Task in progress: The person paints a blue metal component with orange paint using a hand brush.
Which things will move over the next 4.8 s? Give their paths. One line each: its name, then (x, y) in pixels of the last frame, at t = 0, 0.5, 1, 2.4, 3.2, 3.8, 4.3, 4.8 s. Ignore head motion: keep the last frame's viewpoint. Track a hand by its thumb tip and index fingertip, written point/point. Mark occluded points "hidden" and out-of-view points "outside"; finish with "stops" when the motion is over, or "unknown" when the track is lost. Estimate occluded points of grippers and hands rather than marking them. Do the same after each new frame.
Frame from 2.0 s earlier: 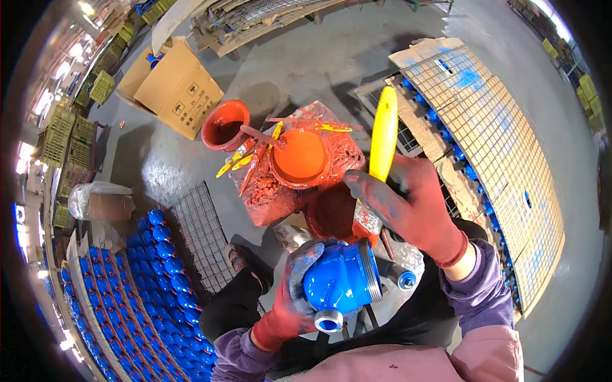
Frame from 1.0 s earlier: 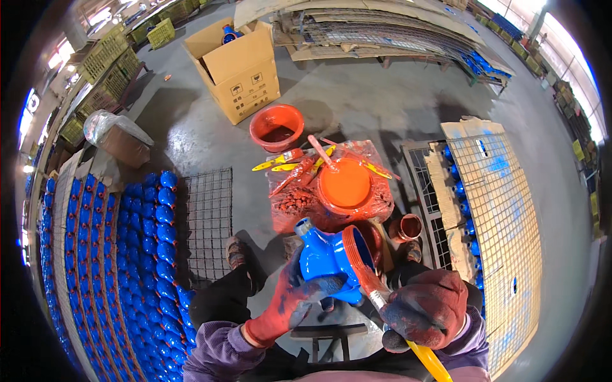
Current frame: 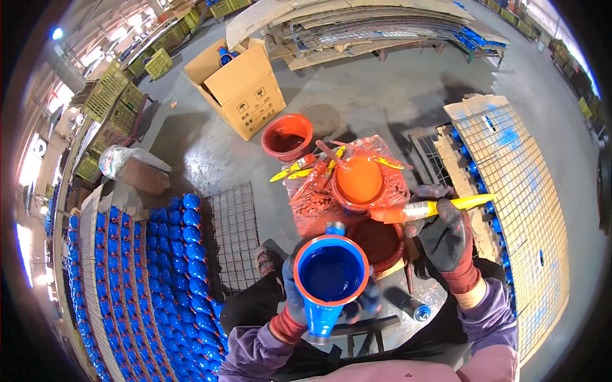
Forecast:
yellow-handled paint brush: (432, 207) (399, 218) (408, 240) (430, 199) (398, 211) (406, 243) (419, 254) (406, 224)
blue metal valve housing: (331, 277) (372, 289) (366, 282) (328, 249) (373, 288) (369, 286) (361, 270) (349, 289)
left hand: (320, 271)/(368, 274) (377, 314)/(367, 259) (369, 307)/(358, 252) (267, 259)/(329, 224) (377, 315)/(367, 259) (369, 309)/(364, 264) (370, 291)/(353, 244) (321, 265)/(361, 251)
right hand: (439, 207)/(423, 197) (389, 227)/(396, 224) (386, 260)/(394, 238) (445, 197)/(417, 188) (388, 214)/(398, 216) (385, 258)/(394, 235) (397, 262)/(399, 238) (411, 218)/(397, 212)

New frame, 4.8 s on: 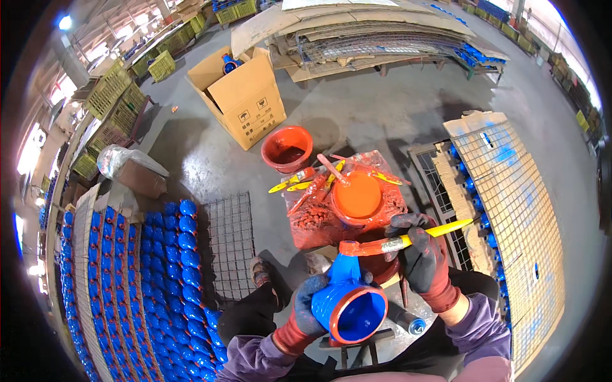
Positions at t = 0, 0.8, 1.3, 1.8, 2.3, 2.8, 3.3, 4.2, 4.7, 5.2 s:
yellow-handled paint brush: (406, 240) (427, 259) (440, 251) (435, 230) (395, 269) (389, 295) (382, 287) (417, 273) (425, 242) (405, 243)
blue metal valve housing: (348, 302) (352, 326) (352, 312) (344, 294) (326, 278) (300, 252) (292, 235) (164, 249) (219, 302) (215, 300)
left hand: (321, 278)/(361, 265) (330, 307)/(378, 286) (334, 296)/(367, 272) (311, 267)/(354, 255) (294, 254)/(324, 246) (264, 239)/(294, 223) (260, 229)/(292, 209) (195, 263)/(182, 241) (235, 303)/(217, 299) (233, 306)/(208, 300)
right hand: (411, 234)/(397, 227) (434, 254)/(417, 241) (435, 252)/(434, 225) (439, 225)/(426, 215) (389, 276)/(386, 253) (383, 296)/(385, 278) (382, 294)/(380, 267) (416, 275)/(416, 257) (428, 243)/(427, 230) (404, 241)/(401, 232)

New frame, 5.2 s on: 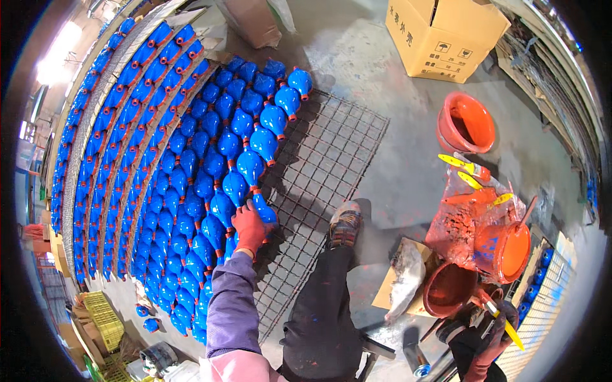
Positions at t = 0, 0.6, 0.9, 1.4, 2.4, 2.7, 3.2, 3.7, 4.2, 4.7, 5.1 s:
yellow-handled paint brush: (500, 320) hidden outside outside hidden hidden (508, 353) (487, 332) (416, 351) (436, 348) hidden
blue metal valve housing: hidden hidden outside outside (474, 378) (467, 350) (469, 332) (541, 286) (529, 270) (491, 247) (503, 285)
blue spray paint can: (417, 361) (417, 361) (417, 361) (417, 361) (417, 361) (417, 361) (417, 361) (417, 361) (419, 355) (421, 349) hidden
left hand: (273, 225)/(248, 201) (240, 191)/(242, 174) (280, 200)/(284, 158) (387, 339)/(414, 304) (507, 370)/outside (495, 347)/(501, 356) (487, 368)/(491, 298) (532, 329)/(563, 269) (544, 335)/(551, 227) (442, 237)/(527, 222) (473, 261)/(527, 225)

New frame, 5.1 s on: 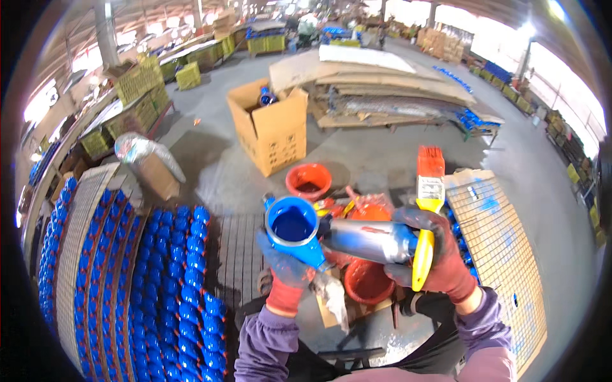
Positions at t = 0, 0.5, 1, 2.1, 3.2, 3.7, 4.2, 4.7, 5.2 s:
yellow-handled paint brush: (427, 215) (401, 201) (399, 209) (428, 221) (373, 259) (370, 258) (390, 276) (378, 325) (405, 253)
blue metal valve housing: (295, 232) (295, 228) (301, 230) (311, 231) (306, 241) (307, 243) (293, 247) (276, 233) (278, 218)
blue spray paint can: (371, 241) (353, 221) (359, 221) (400, 253) (354, 280) (352, 271) (373, 291) (369, 332) (372, 330)
left hand: (260, 230)/(293, 206) (260, 229)/(299, 207) (267, 229)/(306, 210) (268, 228)/(307, 209) (288, 244)/(308, 208) (289, 247)/(305, 209) (251, 249)/(281, 223) (240, 233)/(277, 210) (240, 224)/(287, 203)
right hand: (391, 276)/(407, 222) (366, 237)/(383, 193) (367, 244)/(380, 196) (384, 259)/(410, 210) (347, 299)/(352, 260) (343, 287)/(352, 255) (367, 298)/(377, 268) (374, 335)/(373, 326) (398, 260)/(399, 246)

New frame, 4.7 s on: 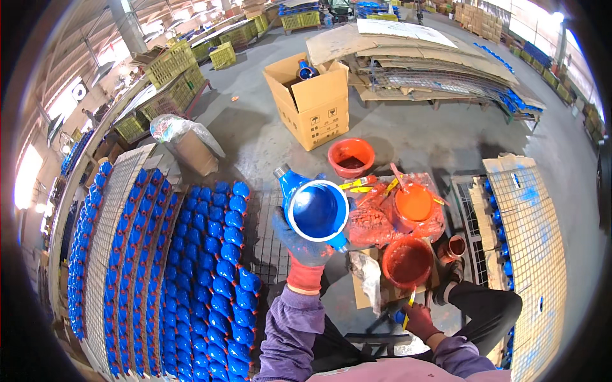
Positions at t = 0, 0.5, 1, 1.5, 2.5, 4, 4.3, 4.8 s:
yellow-handled paint brush: (409, 309) (444, 236) (435, 221) (464, 204) (491, 255) (460, 213) (442, 222) (454, 257)
blue metal valve housing: (314, 208) (316, 193) (344, 199) (373, 211) (420, 259) (409, 263) (410, 279) (409, 267)
left hand: (276, 208)/(316, 185) (275, 199)/(326, 177) (315, 203)/(340, 190) (368, 227)/(369, 213) (422, 293)/(416, 233) (411, 281)/(398, 239) (406, 303)/(408, 253) (414, 285)/(401, 246)
right hand: (403, 319)/(404, 310) (437, 243)/(439, 228) (433, 225)/(434, 218) (468, 202)/(460, 197) (463, 259)/(474, 235) (453, 212)/(448, 217) (435, 226)/(439, 227) (438, 257)/(443, 242)

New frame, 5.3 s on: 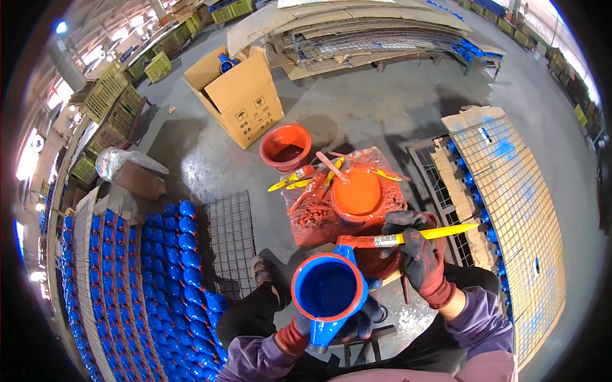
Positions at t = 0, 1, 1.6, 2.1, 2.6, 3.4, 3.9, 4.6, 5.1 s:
yellow-handled paint brush: (409, 237) (403, 212) (389, 241) (415, 240) (398, 237) (433, 240) (416, 255) (411, 249) (371, 303)
blue metal valve housing: (330, 289) (349, 283) (359, 290) (355, 282) (349, 316) (344, 287) (326, 267) (309, 232) (294, 218)
left hand: (327, 291)/(373, 288) (353, 300)/(343, 266) (361, 309)/(352, 270) (355, 291)/(352, 262) (316, 297)/(370, 284) (307, 265)/(356, 258) (281, 248)/(324, 237) (275, 233)/(311, 213) (266, 228)/(296, 204)
right hand: (408, 237)/(398, 218) (390, 217)/(391, 220) (374, 259)/(384, 241) (404, 240)/(400, 224) (417, 220)/(381, 218) (441, 232)/(427, 223) (411, 255)/(408, 240) (411, 250)/(403, 237) (369, 311)/(362, 301)

